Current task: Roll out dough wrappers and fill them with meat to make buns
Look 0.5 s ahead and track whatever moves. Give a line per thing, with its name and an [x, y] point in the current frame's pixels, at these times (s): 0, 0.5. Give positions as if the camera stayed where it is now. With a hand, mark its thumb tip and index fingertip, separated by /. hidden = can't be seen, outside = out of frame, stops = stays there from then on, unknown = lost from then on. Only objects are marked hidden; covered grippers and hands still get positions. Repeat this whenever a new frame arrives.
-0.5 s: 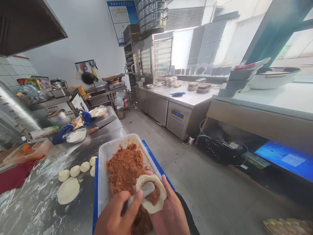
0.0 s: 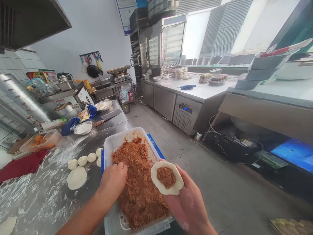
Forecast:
metal filling spatula: [137, 179] [131, 174]
left hand: [119, 172]/[124, 174] [124, 177]/[126, 181]

